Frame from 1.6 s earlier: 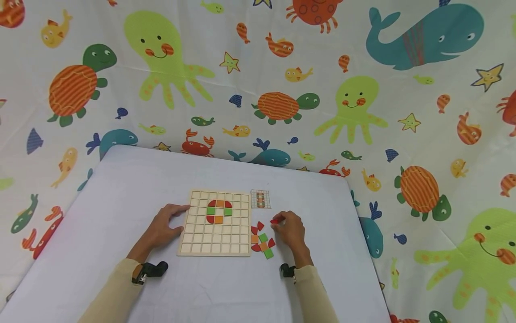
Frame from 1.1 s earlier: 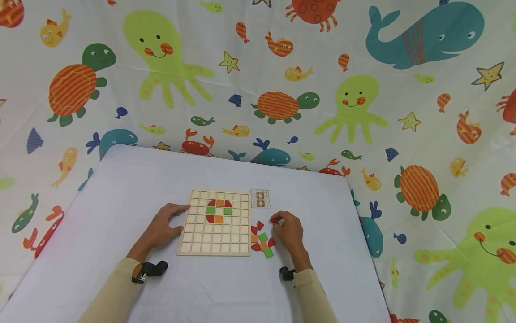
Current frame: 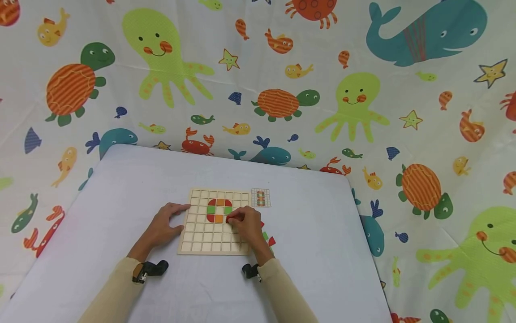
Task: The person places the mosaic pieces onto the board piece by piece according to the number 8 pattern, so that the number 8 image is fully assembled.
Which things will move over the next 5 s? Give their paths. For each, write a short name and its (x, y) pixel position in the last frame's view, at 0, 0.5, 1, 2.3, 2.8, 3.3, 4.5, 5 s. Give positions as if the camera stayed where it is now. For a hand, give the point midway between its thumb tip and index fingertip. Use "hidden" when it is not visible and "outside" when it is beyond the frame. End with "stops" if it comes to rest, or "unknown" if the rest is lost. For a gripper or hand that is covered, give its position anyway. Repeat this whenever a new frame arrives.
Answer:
red quarter-circle tile: hidden hidden hidden (259, 223) (226, 224) (210, 227) stops
right hand: (223, 219) (221, 218) (225, 217) (250, 220) (222, 222) (206, 226) (251, 222) (259, 236)

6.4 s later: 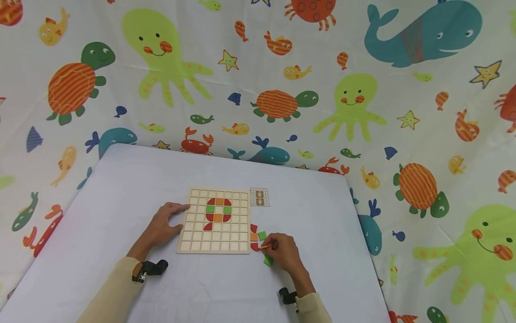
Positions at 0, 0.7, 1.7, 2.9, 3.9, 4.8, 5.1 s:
orange square tile: (264, 247) (247, 227) (217, 225) stops
red quarter-circle tile: (253, 228) (253, 228) (253, 228) (254, 227) (254, 224) (240, 219) (233, 219)
right hand: (259, 250) (243, 228) (214, 225) (246, 226) (248, 226) (233, 222) (226, 221)

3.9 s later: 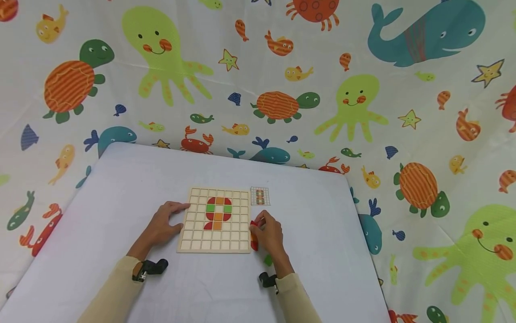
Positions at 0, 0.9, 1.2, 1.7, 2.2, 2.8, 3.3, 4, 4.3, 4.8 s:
red quarter-circle tile: (255, 223) (240, 219) (234, 218) (228, 218) (228, 224) stops
right hand: (248, 225) (233, 221) (227, 221) (223, 221) (224, 225) (224, 228) (224, 227) (223, 225) (237, 224) (256, 231)

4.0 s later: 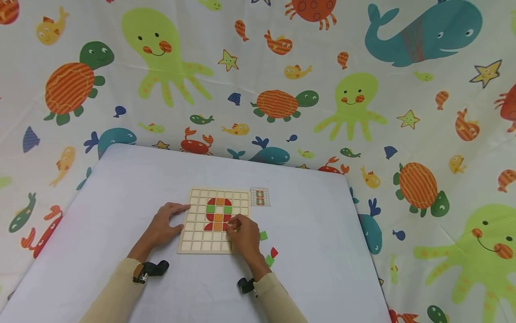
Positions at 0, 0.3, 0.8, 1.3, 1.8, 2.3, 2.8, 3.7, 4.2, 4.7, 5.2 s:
green square tile: (263, 236) (263, 236) (263, 236) (264, 237) (257, 233) (232, 234) (213, 238) (206, 236) stops
right hand: (224, 225) (238, 224) (257, 232) (259, 237) (254, 232) (229, 233) (210, 236) (205, 235) (219, 238) (256, 252) (265, 264)

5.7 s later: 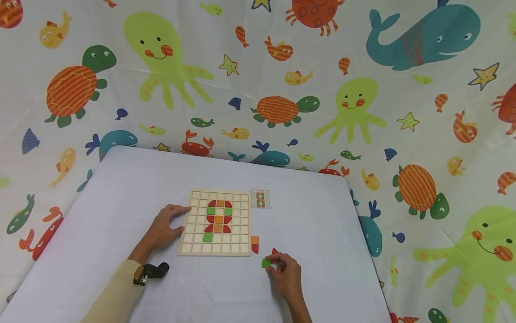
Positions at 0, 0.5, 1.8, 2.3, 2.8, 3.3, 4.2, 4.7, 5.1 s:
green square tile: (265, 263) (250, 256) (227, 239) stops
orange square tile: (255, 240) (255, 240) hidden hidden hidden (255, 240) (246, 239) (221, 248) (217, 247)
right hand: (262, 265) (248, 258) (222, 237) (222, 237) (246, 228) (252, 239) (242, 240) (218, 247) (214, 245)

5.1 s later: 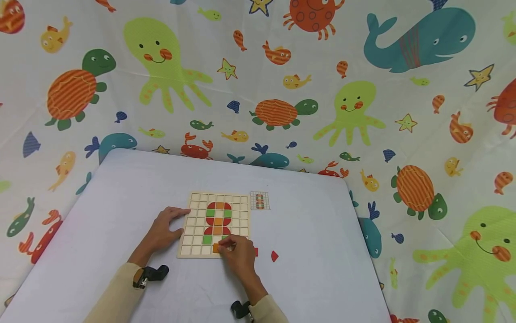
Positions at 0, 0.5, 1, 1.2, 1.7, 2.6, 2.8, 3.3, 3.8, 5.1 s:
red quarter-circle tile: (256, 252) (256, 252) (255, 252) (255, 251) (254, 251) (225, 247) (215, 246) (206, 250) stops
right hand: (213, 247) (211, 247) (224, 243) (241, 246) (250, 254) (221, 247) (213, 247) (201, 250) (202, 249) (222, 245)

